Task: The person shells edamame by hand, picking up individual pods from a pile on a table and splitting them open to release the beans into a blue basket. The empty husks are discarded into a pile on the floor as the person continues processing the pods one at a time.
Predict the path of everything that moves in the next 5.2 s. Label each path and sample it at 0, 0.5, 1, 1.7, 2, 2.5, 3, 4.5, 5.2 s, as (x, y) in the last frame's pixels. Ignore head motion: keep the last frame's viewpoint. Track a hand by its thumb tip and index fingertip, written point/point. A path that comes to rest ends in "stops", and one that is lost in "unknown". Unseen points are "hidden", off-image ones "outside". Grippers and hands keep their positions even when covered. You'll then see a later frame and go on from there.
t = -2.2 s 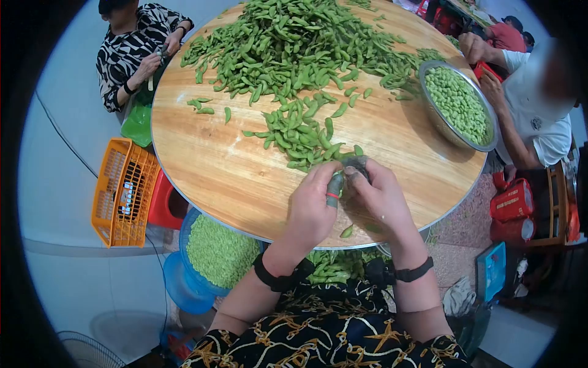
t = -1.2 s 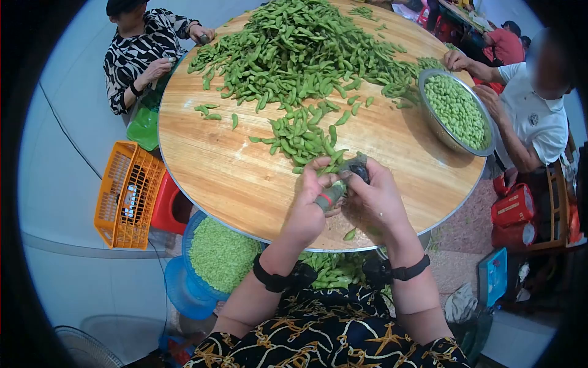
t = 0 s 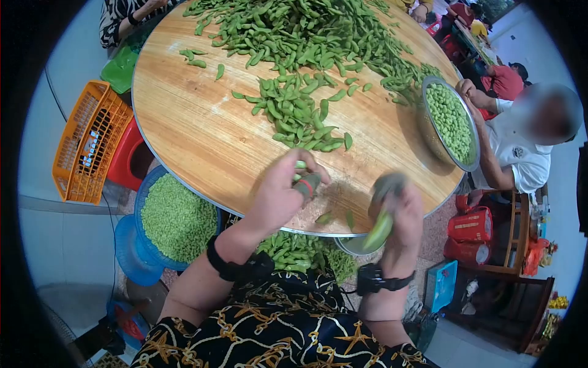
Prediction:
green edamame pod: (348, 141) (328, 150) (327, 194) (330, 211) (323, 192) hidden hidden hidden hidden
green edamame pod: hidden hidden (331, 158) (331, 158) (331, 158) (326, 162) (323, 202) (322, 174) (328, 213)
handful of shelled beans: (300, 167) (297, 174) (299, 186) (299, 190) (299, 192) (296, 196) hidden hidden (293, 187)
small dark shelling knife: hidden hidden (343, 220) (345, 229) (347, 207) (350, 179) hidden hidden (360, 196)
left hand: (318, 178)/(318, 168) (317, 176)/(320, 157) (322, 181)/(326, 181) (326, 203)/(330, 204) (315, 198)/(320, 188) (323, 206)/(327, 184) (318, 184)/(322, 186) (312, 187)/(317, 168) (299, 194)/(306, 185)
right hand: (381, 196)/(378, 185) (355, 160)/(357, 153) (344, 198)/(334, 215) (343, 210)/(334, 220) (335, 198)/(329, 206) (336, 176)/(343, 178) (340, 205)/(326, 205) (332, 184)/(324, 187) (338, 199)/(337, 201)

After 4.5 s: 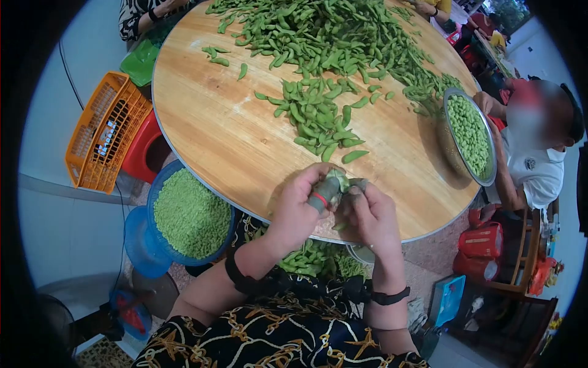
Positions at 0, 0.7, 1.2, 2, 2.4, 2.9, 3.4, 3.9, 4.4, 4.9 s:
green edamame pod: (342, 181) (347, 220) hidden hidden hidden hidden hidden hidden hidden hidden
green edamame pod: (355, 156) (355, 156) (354, 158) (351, 195) (333, 192) (314, 176) (328, 206) hidden hidden hidden
green edamame pod: hidden hidden hidden (333, 160) (333, 160) (333, 160) (333, 160) (336, 166) (336, 197) (337, 198)
handful of shelled beans: hidden (312, 192) (302, 181) (322, 206) (317, 201) (299, 186) (300, 194) (304, 190) hidden hidden
small dark shelling knife: hidden (380, 206) (368, 172) hidden hidden (350, 182) (356, 196) (355, 212) (354, 228) (350, 233)
left hand: (331, 193)/(338, 175) (318, 200)/(326, 191) (320, 185)/(325, 173) (343, 204)/(341, 195) (343, 207)/(339, 202) (314, 187)/(315, 178) (313, 203)/(321, 192) (321, 194)/(324, 176) (328, 194)/(329, 194) (329, 203)/(332, 193)
right hand: (351, 191)/(343, 194) (357, 207)/(356, 209) (355, 172)/(368, 171) (354, 213)/(344, 227) (350, 207)/(342, 214) (328, 179)/(333, 165) (336, 196)/(338, 189) (346, 175)/(354, 170) (354, 204)/(341, 216) (347, 206)/(335, 214)

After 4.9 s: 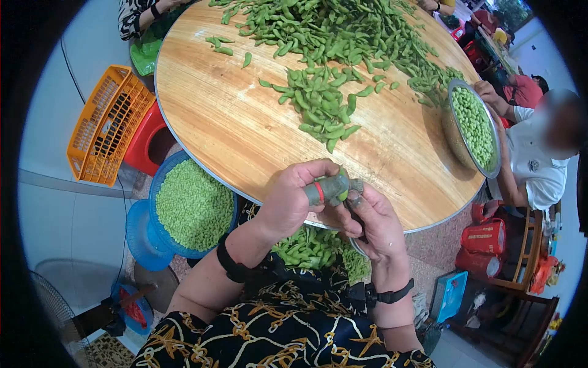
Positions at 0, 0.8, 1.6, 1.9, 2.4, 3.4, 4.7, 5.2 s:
green edamame pod: (343, 184) (325, 173) (330, 200) (340, 198) hidden hidden hidden hidden
green edamame pod: (350, 132) (350, 132) (350, 132) (350, 132) (350, 132) (349, 181) (341, 184) (325, 201)
handful of shelled beans: hidden hidden (318, 178) (315, 181) hidden hidden (327, 186) (226, 187)
small dark shelling knife: (356, 219) hidden (358, 203) (357, 197) (356, 188) hidden (364, 189) hidden
left hand: (335, 188)/(338, 178) (318, 181)/(332, 165) (337, 180)/(338, 178) (336, 184)/(335, 182) (326, 197)/(331, 182) (334, 184)/(345, 171) (339, 192)/(346, 159) (316, 199)/(319, 186)
right hand: (353, 191)/(342, 200) (358, 144)/(364, 135) (341, 194)/(348, 190) (353, 183)/(348, 190) (341, 181)/(344, 185) (349, 189)/(347, 199) (350, 181)/(351, 175) (344, 181)/(340, 182)

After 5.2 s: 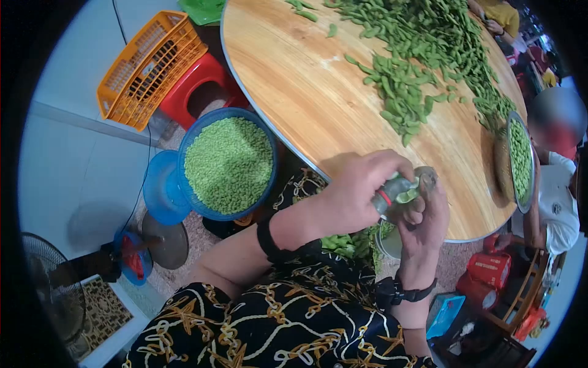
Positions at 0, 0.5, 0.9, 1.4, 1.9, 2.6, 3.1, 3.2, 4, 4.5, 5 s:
green edamame pod: hidden hidden hidden (433, 161) (440, 185) (429, 168) (427, 193) (421, 191) hidden hidden hidden
green edamame pod: hidden hidden hidden (431, 106) (431, 106) (431, 106) (431, 106) (431, 106) (437, 132) (423, 172) (416, 178)
handful of shelled beans: (285, 153) (224, 144) hidden hidden hidden hidden hidden hidden hidden hidden hidden
small dark shelling knife: hidden hidden hidden hidden (448, 209) (455, 183) hidden hidden hidden (435, 211) (426, 208)
left hand: (400, 190)/(409, 178) (225, 149)/(223, 143) (366, 159)/(371, 146) (429, 171)/(429, 163) (440, 174)/(440, 173) (432, 180)/(434, 167) (423, 190)/(436, 181) (420, 179)/(427, 173) (417, 161)/(420, 148) (422, 166)/(424, 159) (425, 170)/(426, 173)
right hand: (423, 179)/(419, 179) (411, 200)/(409, 190) (419, 141)/(427, 132) (443, 180)/(430, 190) (450, 186)/(439, 195) (445, 176)/(438, 175) (444, 178)/(440, 180) (437, 174)/(432, 177) (446, 149)/(447, 143) (440, 190)/(424, 206) (427, 194)/(422, 206)

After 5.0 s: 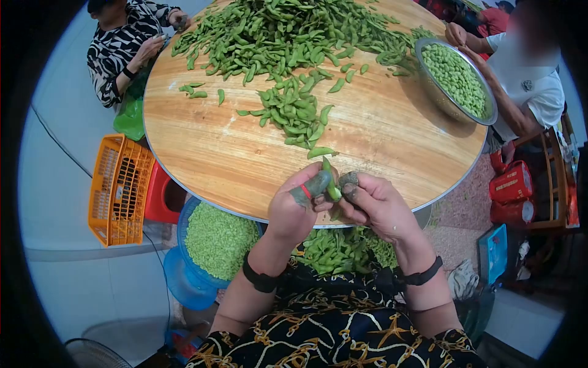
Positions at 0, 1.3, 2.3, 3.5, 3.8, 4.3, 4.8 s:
green edamame pod: (331, 182) (340, 175) (320, 180) hidden hidden hidden hidden
green edamame pod: hidden hidden hidden (315, 180) (319, 180) (317, 167) (302, 154)
left hand: (322, 175)/(330, 175) (335, 191)/(333, 177) (322, 156)/(329, 152) (332, 186)/(332, 186) (327, 171)/(327, 177) (311, 163)/(320, 157) (287, 151)/(301, 145)
right hand: (347, 189)/(348, 203) (345, 182)/(356, 180) (337, 174)/(339, 183) (345, 185)/(339, 197) (344, 184)/(338, 201) (347, 168)/(338, 178) (335, 192)/(335, 202)

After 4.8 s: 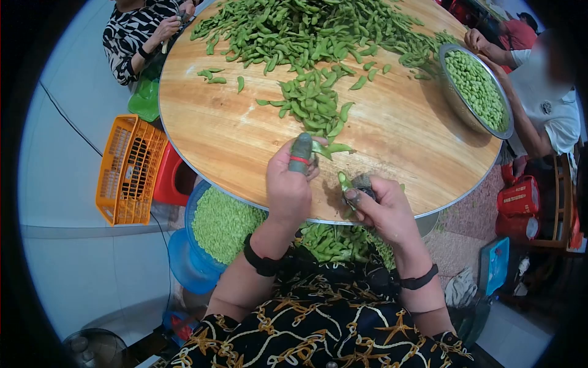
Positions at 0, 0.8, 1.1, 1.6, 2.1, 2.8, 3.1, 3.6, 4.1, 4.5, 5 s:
green edamame pod: (322, 150) (356, 161) (356, 161) (356, 161) (359, 194) stops
green edamame pod: hidden (333, 150) (333, 150) (333, 150) (333, 150) (332, 176) (339, 186) (340, 180) (342, 188) (351, 201) (314, 172)
small dark shelling knife: (366, 192) (361, 199) (360, 215) (384, 185) (374, 192) (356, 204) (360, 209) (361, 198) (362, 188) hidden hidden
left hand: (307, 146)/(321, 141) (344, 185)/(346, 173) (331, 210)/(333, 200) (287, 162)/(297, 148) (299, 161)/(308, 147) (324, 166)/(324, 161) (326, 173)/(337, 177) (344, 194)/(343, 182) (332, 180)/(337, 170) (338, 187)/(344, 181) (299, 177)/(313, 155)
right hand: (350, 191)/(349, 201) (348, 198)/(360, 200) (344, 219)/(342, 218) (365, 188)/(369, 178) (354, 149)/(357, 138) (351, 178)/(337, 190) (350, 188)/(345, 201) (356, 188)/(353, 197) (349, 190)/(347, 195) (355, 201)/(353, 210) (337, 158)/(340, 152)

